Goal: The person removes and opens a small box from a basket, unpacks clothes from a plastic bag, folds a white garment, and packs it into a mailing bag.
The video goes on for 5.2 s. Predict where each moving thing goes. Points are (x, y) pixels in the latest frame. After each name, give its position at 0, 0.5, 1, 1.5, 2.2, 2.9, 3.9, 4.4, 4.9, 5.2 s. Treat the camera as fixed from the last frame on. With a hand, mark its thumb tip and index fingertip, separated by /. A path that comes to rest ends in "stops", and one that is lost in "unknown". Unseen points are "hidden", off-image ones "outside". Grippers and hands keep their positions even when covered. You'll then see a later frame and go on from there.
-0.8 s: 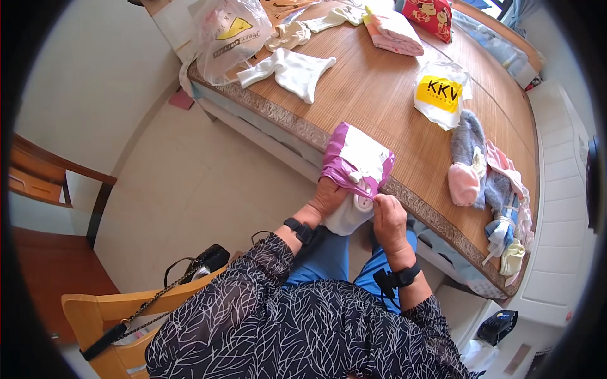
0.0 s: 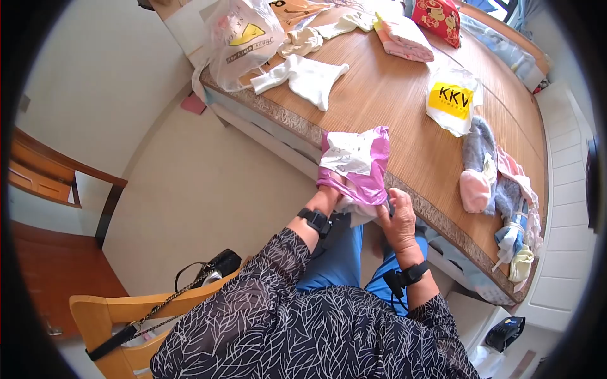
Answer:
pink mailing bag with white label: (354, 165) (360, 178) (368, 183) (360, 177) (348, 170) (378, 187) (408, 257) (419, 275) (409, 259) (413, 262)
folded white garment: (358, 206) (360, 219) hidden hidden (352, 215) (380, 214) (399, 272) (413, 296) (397, 268) (399, 267)
left hand: (362, 164)/(361, 155) (353, 184)/(354, 171) unknown
right hand: (378, 207)/(389, 191) (385, 214)/(384, 203) (387, 224)/(386, 213) (378, 215)/(381, 202) (359, 204)/(352, 193) (408, 167)/(406, 160) (435, 271)/(442, 260) (417, 300)/(427, 289) (407, 263)/(413, 256) (408, 266)/(410, 261)

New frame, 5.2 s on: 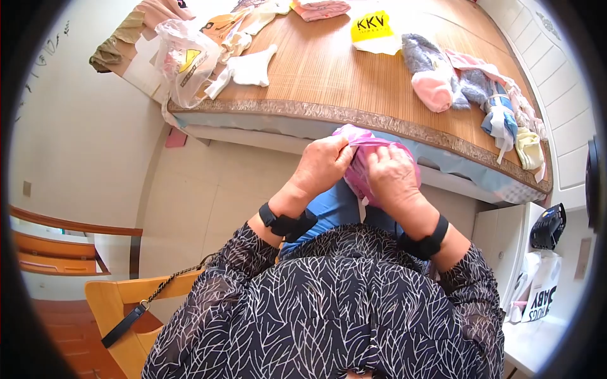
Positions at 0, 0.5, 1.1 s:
pink mailing bag with white label: (372, 161) (378, 159) (385, 162)
folded white garment: (372, 181) (373, 177) (392, 175)
right hand: (374, 171)/(374, 165) (387, 167)/(380, 153) (378, 187)/(376, 183)

